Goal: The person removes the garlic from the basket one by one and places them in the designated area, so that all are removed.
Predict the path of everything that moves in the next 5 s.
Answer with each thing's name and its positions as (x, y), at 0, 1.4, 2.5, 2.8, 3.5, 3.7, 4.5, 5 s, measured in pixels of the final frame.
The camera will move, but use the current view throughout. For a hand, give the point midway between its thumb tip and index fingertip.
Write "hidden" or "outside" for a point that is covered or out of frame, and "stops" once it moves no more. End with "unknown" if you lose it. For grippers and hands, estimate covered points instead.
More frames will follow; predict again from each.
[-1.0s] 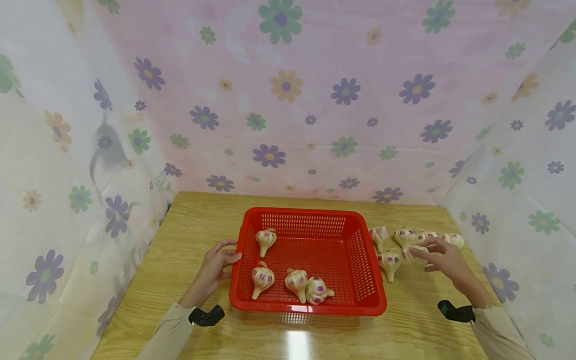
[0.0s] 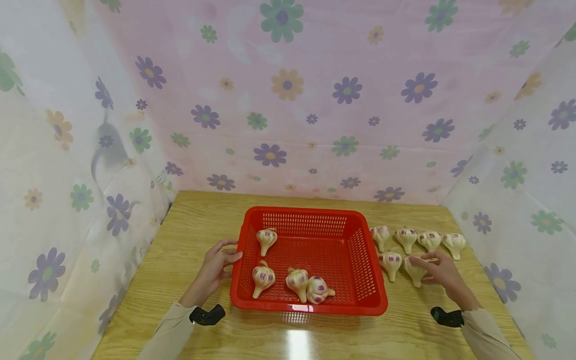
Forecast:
right hand: (424, 260) (428, 256) (389, 237) (371, 237) (338, 234) (329, 235) (296, 242) (279, 235)

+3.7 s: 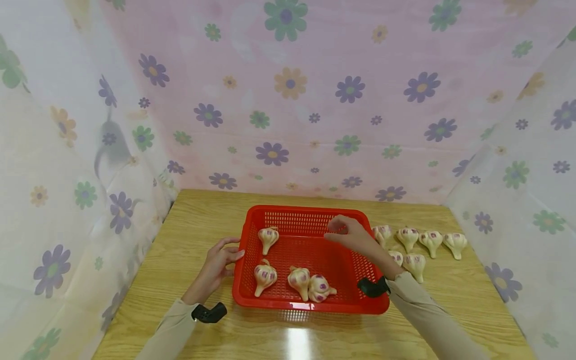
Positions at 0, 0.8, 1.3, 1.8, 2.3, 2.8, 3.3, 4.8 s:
white garlic bulb with purple marks: (268, 238) (268, 238) (268, 238) (266, 238) (266, 239) (266, 240) (270, 243) (306, 234)
right hand: (331, 234) (298, 240) (281, 234) (272, 233) (271, 234) (271, 234) (274, 235) (310, 224)

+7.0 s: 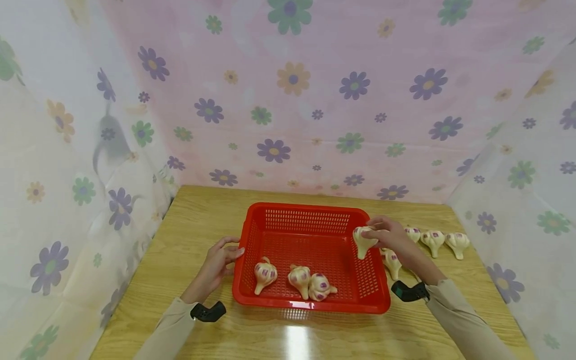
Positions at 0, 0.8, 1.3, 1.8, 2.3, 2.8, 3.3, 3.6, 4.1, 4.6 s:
white garlic bulb with purple marks: (364, 239) (386, 237) (407, 243) (420, 246) (432, 251) (441, 261) (445, 270) (444, 270) stops
right hand: (371, 229) (394, 227) (414, 231) (428, 236) (438, 242) (447, 250) (450, 259) (449, 260) stops

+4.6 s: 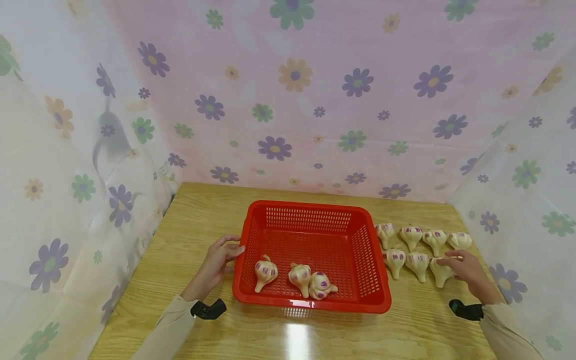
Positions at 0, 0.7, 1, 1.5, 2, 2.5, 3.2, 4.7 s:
right hand: (448, 257) (448, 251) (443, 245) (431, 235) (408, 226) (380, 226) (346, 231) (299, 264)

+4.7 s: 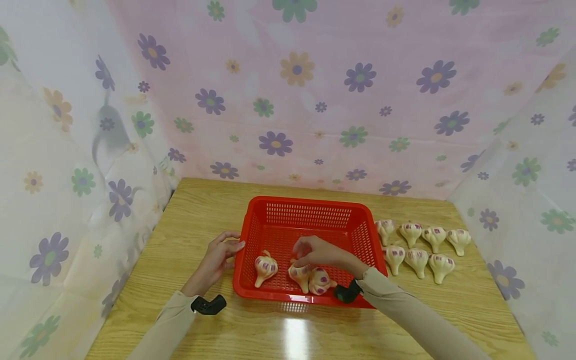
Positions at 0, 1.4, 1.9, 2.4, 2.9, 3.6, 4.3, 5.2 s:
white garlic bulb with purple marks: (300, 275) (293, 273) (294, 274) (299, 266) (316, 254) (347, 242) (364, 242) (390, 244)
right hand: (299, 260) (296, 269) (296, 269) (301, 261) (319, 252) (353, 238) (372, 238) (399, 237)

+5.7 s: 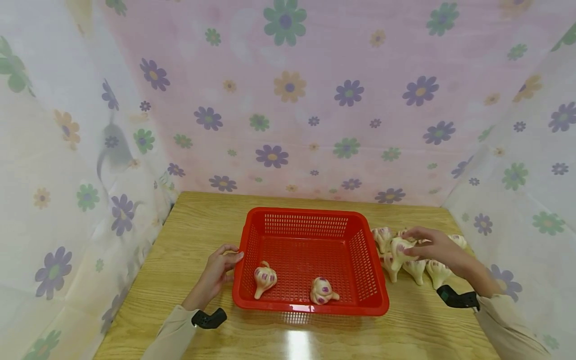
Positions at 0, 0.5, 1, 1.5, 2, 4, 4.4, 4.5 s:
white garlic bulb with purple marks: (401, 251) (415, 253) (429, 255) (442, 258) (454, 262) hidden (465, 276) (465, 276)
right hand: (410, 243) (425, 243) (440, 245) (453, 248) (464, 255) unknown

